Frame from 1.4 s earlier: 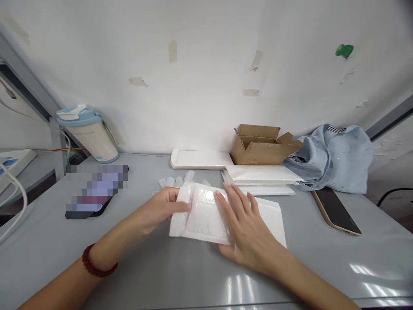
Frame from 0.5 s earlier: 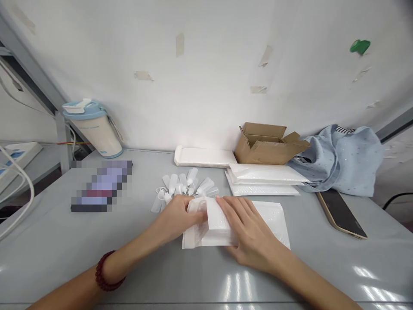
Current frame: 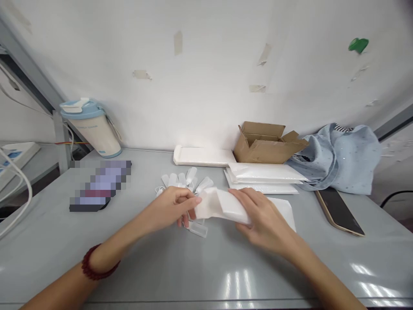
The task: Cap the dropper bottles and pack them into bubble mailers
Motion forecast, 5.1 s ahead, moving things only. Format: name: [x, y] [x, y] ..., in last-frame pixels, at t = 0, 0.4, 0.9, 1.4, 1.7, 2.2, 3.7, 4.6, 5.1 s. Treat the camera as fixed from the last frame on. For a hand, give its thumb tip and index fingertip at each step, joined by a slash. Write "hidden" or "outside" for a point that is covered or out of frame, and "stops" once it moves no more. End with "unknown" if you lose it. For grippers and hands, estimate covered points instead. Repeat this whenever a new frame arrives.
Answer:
white bubble mailer: [240, 209] [245, 201] [244, 206] [242, 212] [243, 214] [249, 195] [244, 209] [247, 199] [243, 202]
small translucent dropper bottle: [198, 230] [199, 232] [192, 197] [208, 206] hidden hidden hidden hidden hidden
small translucent dropper bottle: hidden [194, 199] hidden hidden hidden [193, 199] [209, 196] hidden hidden
left hand: [201, 201]/[194, 214] [188, 231]/[190, 239] [198, 202]/[199, 196] [205, 210]/[214, 194] [209, 214]/[214, 223] [195, 200]/[193, 197] [204, 202]/[203, 195] [177, 179]/[177, 175] [169, 188]/[167, 194]
right hand: [244, 219]/[227, 193] [249, 214]/[232, 188] [247, 216]/[229, 191] [243, 223]/[225, 198] [241, 226]/[222, 200] [249, 205]/[240, 180] [243, 221]/[228, 195] [246, 210]/[236, 184] [244, 213]/[232, 187]

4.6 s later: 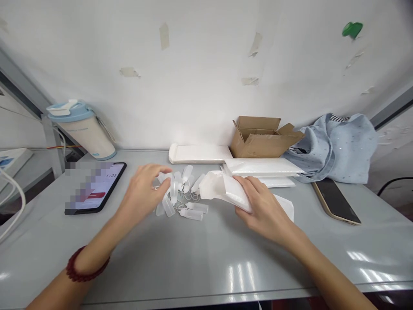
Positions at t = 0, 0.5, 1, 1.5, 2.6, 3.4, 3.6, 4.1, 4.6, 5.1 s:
white bubble mailer: [243, 195] [240, 197] [241, 198] [238, 204] [240, 213] [231, 214] [229, 211] [244, 208] [250, 213] [266, 200]
small translucent dropper bottle: [168, 205] [167, 205] [167, 205] [198, 198] hidden hidden hidden hidden hidden hidden
left hand: [171, 178]/[171, 174] [164, 187]/[163, 193] [163, 191]/[163, 196] [190, 196]/[190, 195] [198, 215]/[212, 211] [194, 200]/[180, 220] [193, 197]/[181, 216] [198, 201]/[210, 203] [202, 218]/[217, 213] [211, 199]/[210, 209]
right hand: [243, 205]/[231, 180] [240, 208]/[228, 183] [241, 209]/[228, 184] [237, 216]/[220, 190] [233, 219]/[217, 194] [229, 224]/[216, 195] [229, 215]/[216, 200] [227, 214]/[213, 204] [233, 229]/[215, 218] [242, 211]/[232, 205]

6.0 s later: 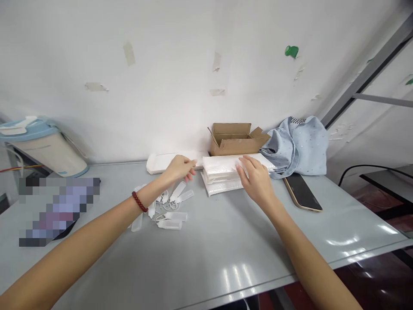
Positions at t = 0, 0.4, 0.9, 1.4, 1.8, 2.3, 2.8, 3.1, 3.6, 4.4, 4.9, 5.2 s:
white bubble mailer: [176, 161] [176, 161] [179, 159] [155, 151] [165, 206] [200, 218] [189, 224] [191, 221] [193, 222] [210, 206] [212, 204] [210, 208]
small translucent dropper bottle: [170, 224] [170, 224] [170, 224] [170, 224] hidden hidden hidden hidden hidden [171, 229] [163, 218] [166, 201]
left hand: [201, 162]/[197, 170] [178, 168]/[175, 167] [171, 165]/[173, 168] [140, 156]/[152, 157] [146, 200]/[158, 197] [176, 228]/[177, 213] [165, 225]/[165, 227] [167, 226]/[159, 229] [171, 225]/[163, 228] [162, 229]/[169, 229] [156, 227]/[162, 211] [161, 204]/[166, 191]
right hand: [239, 166]/[238, 161] [229, 175]/[226, 170] [227, 178]/[223, 173] [223, 178]/[226, 165] [203, 212]/[201, 184] [197, 233]/[191, 194] [200, 242]/[180, 207] [199, 236]/[181, 206] [199, 236]/[181, 205] [219, 215]/[199, 186] [219, 212]/[202, 187] [214, 219]/[198, 191]

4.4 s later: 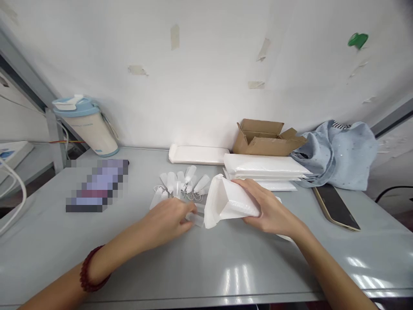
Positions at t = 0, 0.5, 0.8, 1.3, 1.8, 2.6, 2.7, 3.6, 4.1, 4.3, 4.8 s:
white bubble mailer: [244, 204] [243, 202] [242, 206] [242, 207] [241, 211] [246, 201] [246, 201] [237, 216] [248, 201] [249, 201] [244, 206]
small translucent dropper bottle: [196, 220] [196, 208] [198, 192] [204, 190] hidden hidden hidden hidden hidden hidden hidden
small translucent dropper bottle: [199, 209] hidden hidden hidden hidden [201, 210] [196, 212] [202, 200] hidden hidden hidden
small translucent dropper bottle: hidden hidden hidden hidden hidden hidden hidden hidden hidden [197, 184] [200, 198]
left hand: [190, 218]/[195, 219] [191, 216]/[197, 201] [195, 195]/[199, 182] [202, 200]/[212, 196] [203, 205]/[207, 208] [187, 211]/[191, 215] [182, 214]/[187, 216] [201, 206]/[207, 210] [196, 201]/[205, 198] [194, 193]/[199, 193] [194, 205]/[201, 206]
right hand: [247, 214]/[230, 182] [245, 211]/[230, 184] [241, 218]/[226, 187] [238, 219]/[224, 189] [236, 221]/[222, 190] [241, 209]/[232, 179] [242, 209]/[233, 180] [234, 227]/[217, 197] [244, 211]/[233, 181] [244, 210]/[233, 181] [241, 217]/[227, 189]

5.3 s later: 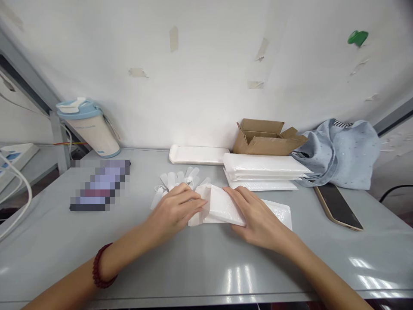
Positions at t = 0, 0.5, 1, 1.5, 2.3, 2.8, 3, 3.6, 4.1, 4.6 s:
white bubble mailer: [240, 209] [239, 211] [231, 221] [245, 221] [264, 217] [287, 213] [288, 208] [285, 209] [284, 206] [284, 206]
white bubble mailer: [199, 154] [199, 154] [199, 154] [199, 154] [199, 154] [199, 154] [199, 154] [199, 154] [200, 153] [173, 139]
left hand: [199, 205]/[207, 207] [199, 207]/[206, 208] [193, 196]/[181, 215] [198, 196]/[192, 216] [209, 213]/[215, 217] [252, 217]/[248, 220] [254, 216]/[255, 219] [197, 160]/[196, 159] [190, 159]/[195, 163] [161, 144]/[173, 143]
right hand: [238, 220]/[222, 192] [235, 225]/[220, 194] [223, 229]/[208, 208] [225, 228]/[211, 214] [236, 217]/[224, 213] [252, 199]/[256, 198] [263, 198]/[263, 196] [256, 195]/[258, 196] [250, 196]/[254, 197] [249, 194]/[251, 195]

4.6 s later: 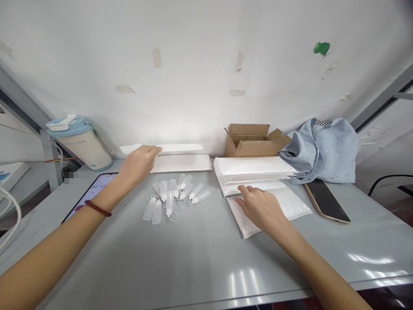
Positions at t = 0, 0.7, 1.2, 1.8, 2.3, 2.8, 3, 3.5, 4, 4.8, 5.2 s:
white bubble mailer: [164, 149] [215, 217] [222, 211] [224, 222] [226, 223] [223, 225] [230, 214] [234, 214] [229, 217] stops
small translucent dropper bottle: [170, 203] [170, 203] [170, 203] [170, 203] [170, 203] [170, 203] [170, 203] [172, 204] [190, 205] hidden hidden
small translucent dropper bottle: hidden hidden hidden hidden [154, 188] [154, 188] [154, 188] [154, 188] [154, 188] [159, 186] [172, 189]
left hand: [151, 155]/[164, 152] [195, 228]/[205, 219] [192, 211]/[196, 202] [195, 223]/[193, 227] unknown
right hand: [240, 197]/[243, 197] [221, 220]/[218, 192] [229, 228]/[214, 193] [219, 241]/[203, 204] [218, 235]/[204, 208] [224, 233]/[203, 211] [230, 224]/[211, 202] [231, 224]/[212, 201] [226, 225]/[210, 200] stops

